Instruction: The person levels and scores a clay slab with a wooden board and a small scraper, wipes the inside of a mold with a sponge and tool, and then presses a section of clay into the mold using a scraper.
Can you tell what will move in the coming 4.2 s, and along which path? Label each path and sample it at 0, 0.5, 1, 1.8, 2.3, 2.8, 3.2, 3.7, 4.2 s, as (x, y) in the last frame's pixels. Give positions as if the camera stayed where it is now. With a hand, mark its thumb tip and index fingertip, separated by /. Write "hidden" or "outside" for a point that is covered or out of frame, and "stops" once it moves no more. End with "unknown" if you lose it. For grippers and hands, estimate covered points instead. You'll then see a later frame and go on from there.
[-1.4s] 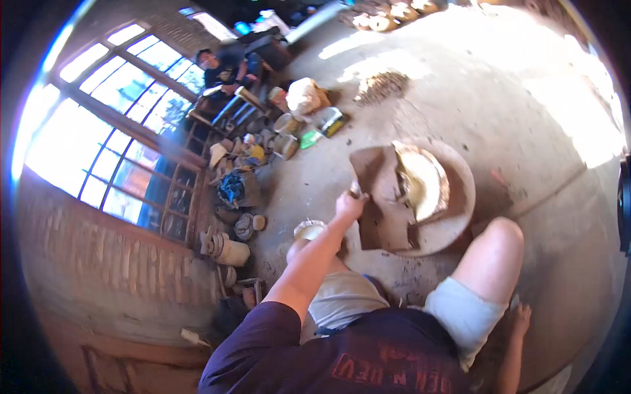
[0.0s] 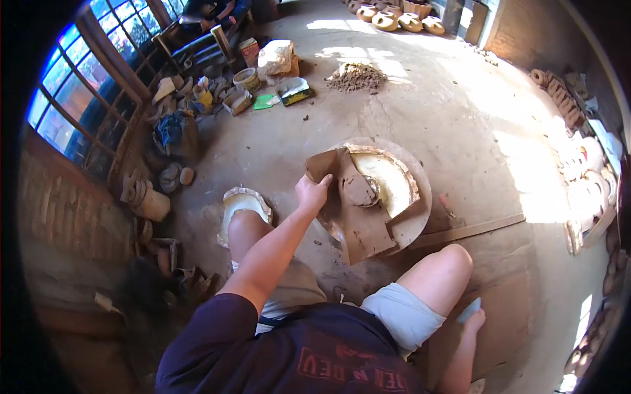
light blue scraper: (469, 310) (388, 165) (344, 152) (326, 191) (334, 158) (322, 184) (328, 201) (317, 192) (307, 183)
brown clay slab: (353, 205) (348, 200) (341, 200) (341, 206) (338, 202) (320, 193) (315, 171) (308, 167) (308, 167)
round plaster mold: (375, 192) (363, 188) (346, 189) (346, 189) (347, 187) (348, 182) (351, 183) (345, 185) (345, 185)
round pottery turntable: (378, 200) (362, 198) (340, 196) (340, 196) (347, 197) stops
small clay offcut: hidden hidden hidden (297, 147) (307, 179) (308, 165) (310, 157) (295, 201) (288, 190)
wide clay offcut: hidden hidden hidden hidden hidden hidden (317, 216) (311, 200) (313, 205)
left hand: (332, 178)/(319, 174) (325, 167)/(322, 159) (325, 165)/(323, 157) (299, 148)/(297, 144) (308, 182)/(308, 179) (306, 166)/(309, 163) (307, 157)/(308, 154) (308, 197)/(300, 195) (303, 188)/(292, 184)
right hand: (476, 308)/(473, 305) (390, 162)/(388, 159) (343, 149)/(343, 153) (327, 187)/(331, 192) (332, 159)/(339, 163) (317, 183)/(325, 187) (321, 199)/(329, 204) (309, 207)/(317, 207) (310, 183)/(317, 184)

